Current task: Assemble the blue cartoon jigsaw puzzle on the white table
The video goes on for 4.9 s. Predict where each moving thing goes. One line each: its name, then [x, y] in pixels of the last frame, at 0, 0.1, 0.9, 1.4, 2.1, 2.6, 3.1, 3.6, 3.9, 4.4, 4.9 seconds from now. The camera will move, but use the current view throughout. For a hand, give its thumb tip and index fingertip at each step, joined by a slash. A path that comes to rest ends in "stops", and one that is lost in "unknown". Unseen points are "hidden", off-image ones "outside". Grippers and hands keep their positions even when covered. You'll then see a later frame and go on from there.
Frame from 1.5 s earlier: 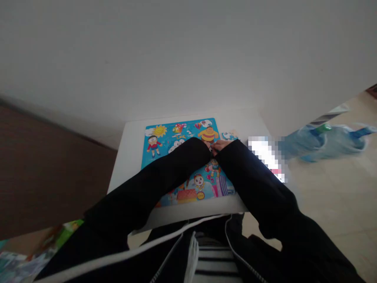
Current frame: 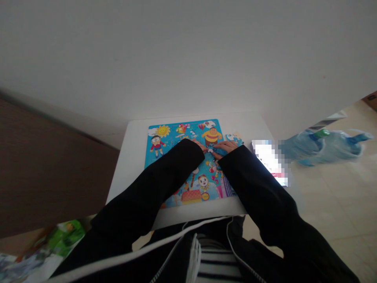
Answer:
right hand: [213, 151]/[214, 147] [212, 152]/[213, 148] [212, 149]/[212, 146] [211, 153]/[213, 149] [216, 148]/[212, 141] [215, 146]/[214, 143] [220, 148]/[216, 145] [208, 153]/[207, 154] [212, 152]/[210, 144] [219, 144]/[216, 143] [214, 150]/[215, 145]

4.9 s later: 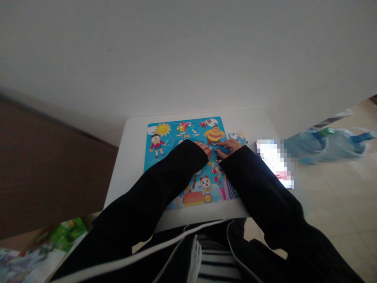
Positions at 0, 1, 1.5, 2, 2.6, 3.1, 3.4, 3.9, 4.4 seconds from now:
right hand: [217, 150]/[217, 145] [219, 146]/[216, 144] [221, 144]/[218, 143] [222, 144]/[218, 144] [217, 148]/[215, 144] [224, 146]/[219, 145] [230, 142]/[225, 141] [233, 141]/[228, 140] [234, 140]/[229, 138]

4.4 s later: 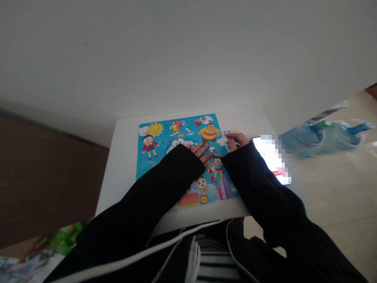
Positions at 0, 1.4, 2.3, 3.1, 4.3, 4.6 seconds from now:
left hand: [205, 162]/[210, 154] [207, 159]/[210, 146] [208, 160]/[210, 152] [210, 160]/[208, 151] [192, 184]/[191, 162] [186, 182]/[185, 162]
right hand: [229, 138]/[224, 136] [216, 158]/[210, 153] [213, 153]/[208, 146] [214, 154]/[208, 151] [229, 138]/[229, 127] [229, 137]/[229, 128]

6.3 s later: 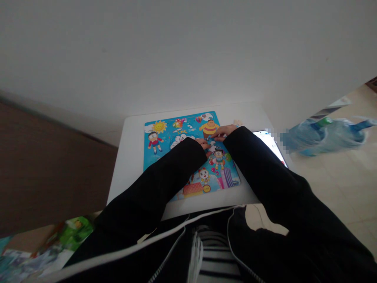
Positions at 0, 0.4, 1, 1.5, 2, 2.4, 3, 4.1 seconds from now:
left hand: [211, 151]/[210, 147] [215, 150]/[213, 146] [215, 153]/[213, 148] [214, 154]/[213, 152] [214, 149]/[214, 146] [215, 148]/[214, 146] [215, 152]/[213, 143] [209, 141]/[214, 141]

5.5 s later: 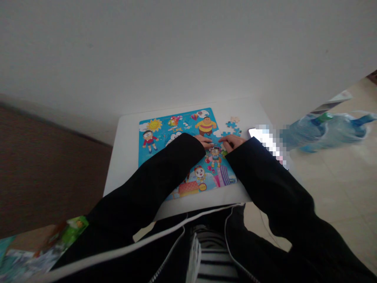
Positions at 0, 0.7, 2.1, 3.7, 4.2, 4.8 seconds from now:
left hand: [210, 146]/[211, 147] [210, 148]/[214, 143] [208, 140]/[208, 138] [209, 137]/[212, 137] unknown

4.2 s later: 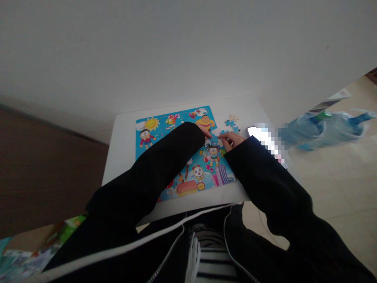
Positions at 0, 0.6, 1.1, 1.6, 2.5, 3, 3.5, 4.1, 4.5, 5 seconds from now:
right hand: [223, 138]/[218, 139] [219, 144]/[213, 146] [228, 136]/[223, 135] [225, 137]/[221, 135] [223, 138]/[217, 137] [224, 139]/[218, 137] [225, 137]/[219, 136] stops

